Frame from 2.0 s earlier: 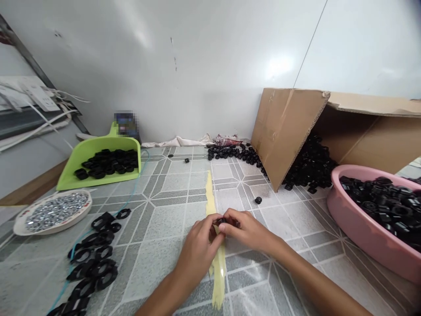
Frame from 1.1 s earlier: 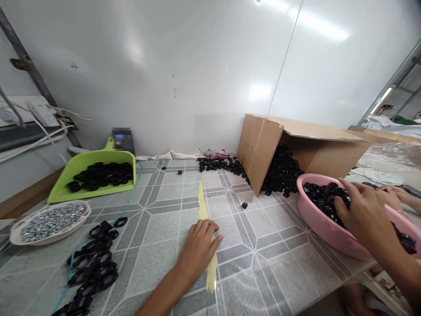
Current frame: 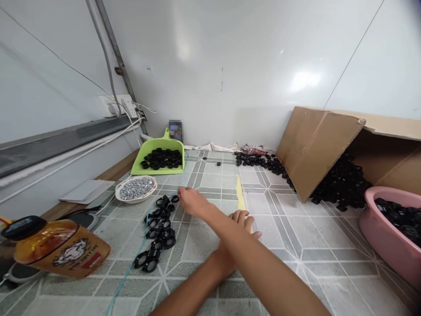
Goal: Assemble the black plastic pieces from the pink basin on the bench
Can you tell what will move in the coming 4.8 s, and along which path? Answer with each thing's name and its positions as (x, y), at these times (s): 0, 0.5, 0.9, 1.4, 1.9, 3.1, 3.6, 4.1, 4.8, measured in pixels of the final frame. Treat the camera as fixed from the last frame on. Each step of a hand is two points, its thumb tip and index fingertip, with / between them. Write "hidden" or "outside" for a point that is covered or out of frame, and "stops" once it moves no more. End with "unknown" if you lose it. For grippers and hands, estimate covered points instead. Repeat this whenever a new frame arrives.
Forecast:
black plastic ring: (174, 198) (213, 197) (252, 211) (247, 210) (248, 212) (253, 214) (250, 213) (254, 215) (253, 215)
small black plastic cap: hidden hidden hidden hidden (267, 205) (259, 211) (256, 210) (259, 213) (260, 213)
left hand: (258, 233)/(255, 221) (251, 225)/(254, 215) (258, 216)/(258, 206) (255, 212)/(252, 205) (256, 215)/(252, 207) (256, 208)/(254, 216) (252, 204)/(251, 218) (257, 209)/(256, 218) (257, 210)/(257, 217)
right hand: (182, 197)/(177, 195) (212, 199)/(214, 203) (257, 209)/(259, 220) (264, 206)/(259, 211) (266, 203)/(260, 206) (258, 218)/(254, 213) (257, 217)/(251, 210) (259, 207)/(255, 225) (261, 203)/(260, 222)

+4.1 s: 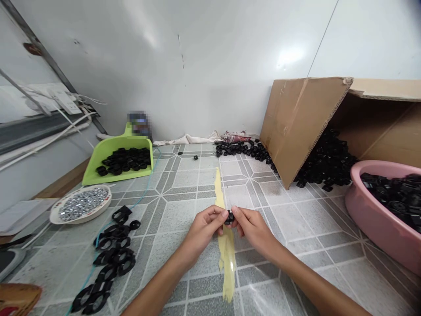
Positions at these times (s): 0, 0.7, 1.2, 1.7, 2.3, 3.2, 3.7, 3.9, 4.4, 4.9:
black plastic ring: (229, 217) (229, 216) (228, 216) (227, 216) (228, 217) (353, 192) hidden hidden hidden hidden
small black plastic cap: (232, 217) (232, 215) (231, 215) (230, 214) (231, 215) (357, 193) hidden hidden hidden hidden
left hand: (229, 211)/(230, 221) (231, 211)/(232, 219) (229, 210)/(231, 216) (229, 210)/(230, 218) (230, 211)/(228, 218) (234, 215)/(236, 224) (238, 220)/(238, 228) (233, 220)/(232, 226) (239, 230)/(238, 233) (237, 240)/(239, 238)
right hand: (233, 207)/(231, 228) (236, 202)/(237, 223) (230, 218)/(231, 218) (230, 216)/(231, 219) (228, 216)/(231, 220) (347, 200)/(350, 182) (291, 191)/(286, 192) (240, 171)/(242, 170) (242, 154)/(244, 151) (142, 238)/(140, 217)

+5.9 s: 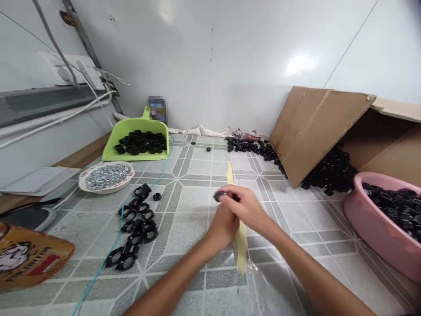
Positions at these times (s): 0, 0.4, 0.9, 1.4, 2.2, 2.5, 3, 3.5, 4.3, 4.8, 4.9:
black plastic ring: (219, 196) (229, 195) (238, 195) (244, 199) (245, 203) (244, 201) (244, 201) (244, 201) (246, 202) (248, 206) (246, 202)
small black plastic cap: hidden hidden (253, 196) (249, 197) (248, 202) (247, 201) (247, 201) (247, 200) (249, 202) (250, 206) (249, 202)
left hand: (243, 202)/(246, 208) (252, 206)/(254, 206) (243, 195)/(240, 191) (249, 198)/(249, 198) (246, 197)/(243, 210) (246, 197)/(243, 209) (247, 198)/(243, 206) (245, 196)/(243, 207) (248, 200)/(246, 207) (253, 203)/(248, 209) (252, 202)/(248, 208)
right hand: (220, 195)/(215, 197) (246, 207)/(240, 210) (251, 201)/(243, 191) (249, 202)/(245, 195) (253, 206)/(245, 201) (251, 206)/(245, 200) (249, 201)/(247, 201) (252, 207)/(247, 202) (249, 204)/(246, 202) (253, 197)/(254, 216) (252, 200)/(253, 210)

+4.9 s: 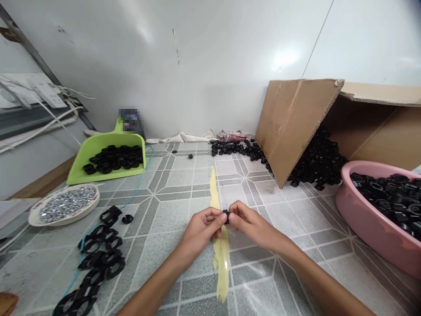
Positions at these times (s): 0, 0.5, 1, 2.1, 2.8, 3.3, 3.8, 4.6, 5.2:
black plastic ring: (225, 216) (228, 221) (242, 238) hidden hidden hidden hidden hidden hidden
small black plastic cap: (228, 215) (230, 221) (245, 238) hidden hidden hidden hidden hidden hidden
black plastic ring: hidden hidden hidden (120, 254) (215, 220) (204, 219) (213, 211) (219, 215) (220, 217)
small black plastic cap: hidden hidden hidden hidden hidden hidden (228, 207) (223, 215) (223, 216)
left hand: (230, 215)/(228, 221) (231, 216)/(230, 227) (245, 250)/(246, 243) (121, 265)/(123, 248) (224, 221)/(216, 224) (203, 199)/(210, 215) (215, 213)/(215, 205) (221, 216)/(226, 214) (221, 215)/(224, 223)
right hand: (230, 213)/(234, 224) (227, 214)/(233, 227) (237, 223)/(243, 243) (376, 252)/(374, 221) (244, 163)/(248, 158) (225, 173)/(229, 175) (228, 207)/(228, 206) (225, 219)/(220, 217) (226, 220)/(221, 222)

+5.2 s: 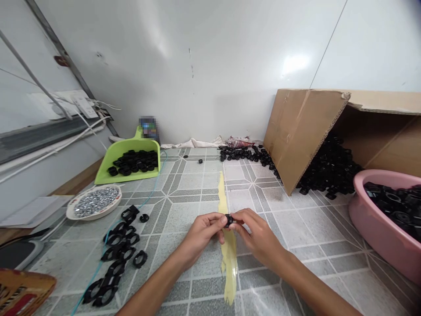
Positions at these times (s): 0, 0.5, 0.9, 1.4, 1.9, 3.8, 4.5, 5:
black plastic ring: (139, 259) (139, 259) (139, 259) (139, 259) (139, 259) (178, 237) (228, 208) (227, 207)
left hand: (229, 219)/(232, 227) (231, 219)/(235, 221) (231, 219)/(235, 223) (230, 218)/(236, 224) (231, 219)/(235, 227) (180, 247)/(176, 237) (228, 208)/(229, 210) (228, 206)/(229, 209)
right hand: (234, 224)/(228, 226) (232, 219)/(236, 229) (232, 218)/(236, 234) (231, 221)/(234, 227) (231, 221)/(233, 224) (333, 222)/(330, 215) (249, 162)/(253, 159) (247, 160)/(250, 160)

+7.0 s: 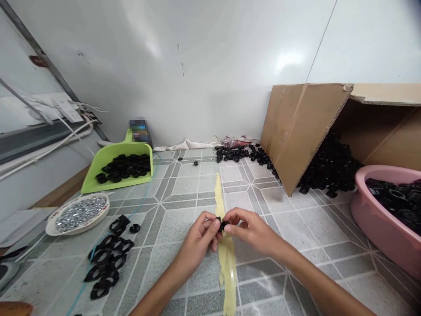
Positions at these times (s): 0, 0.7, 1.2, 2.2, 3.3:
left hand: (220, 218)/(219, 225) (219, 216)/(218, 225) (217, 215)/(219, 231) (224, 224)/(222, 230) (228, 244)/(230, 237)
right hand: (223, 226)/(223, 222) (225, 227)/(218, 221) (230, 232)/(215, 226) (225, 218)/(227, 237) (223, 217)/(236, 244)

